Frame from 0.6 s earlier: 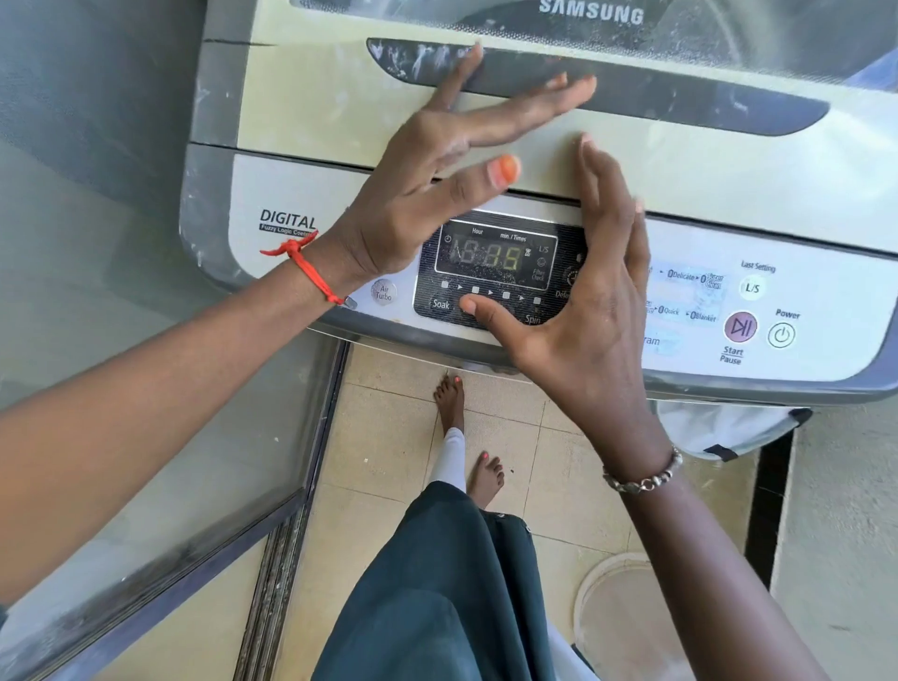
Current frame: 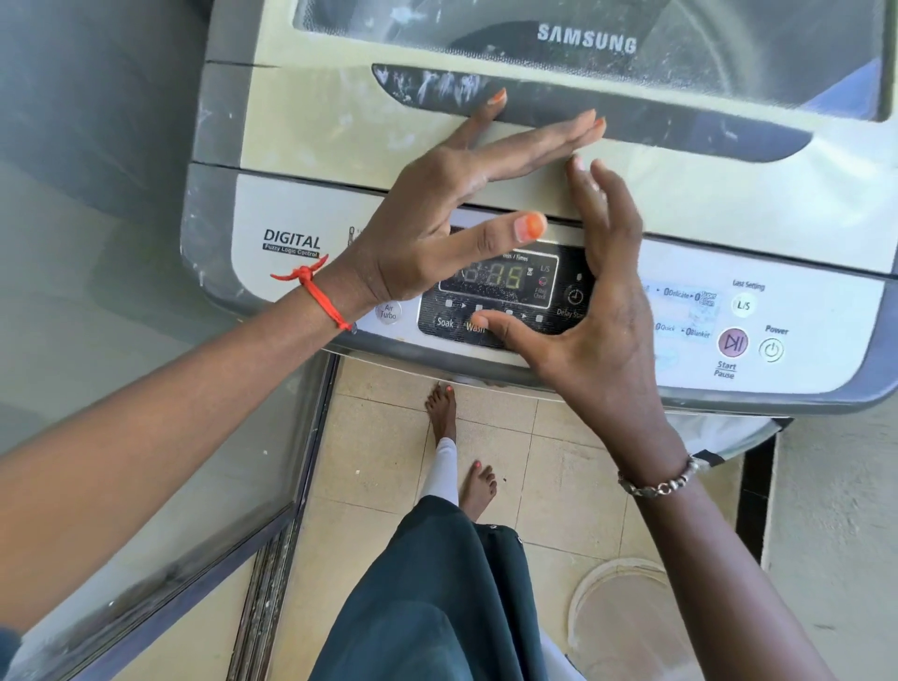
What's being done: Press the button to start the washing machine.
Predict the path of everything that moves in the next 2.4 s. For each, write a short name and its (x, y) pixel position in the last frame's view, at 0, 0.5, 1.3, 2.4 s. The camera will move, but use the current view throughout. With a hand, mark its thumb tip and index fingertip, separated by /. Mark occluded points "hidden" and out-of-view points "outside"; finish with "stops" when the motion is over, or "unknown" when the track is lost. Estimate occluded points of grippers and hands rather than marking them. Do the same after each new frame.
left hand: (574, 208)/(575, 121) (594, 127)/outside (590, 4)/outside (579, 50)/outside
right hand: (476, 299)/(594, 170) (584, 156)/(635, 62) outside (635, 39)/outside

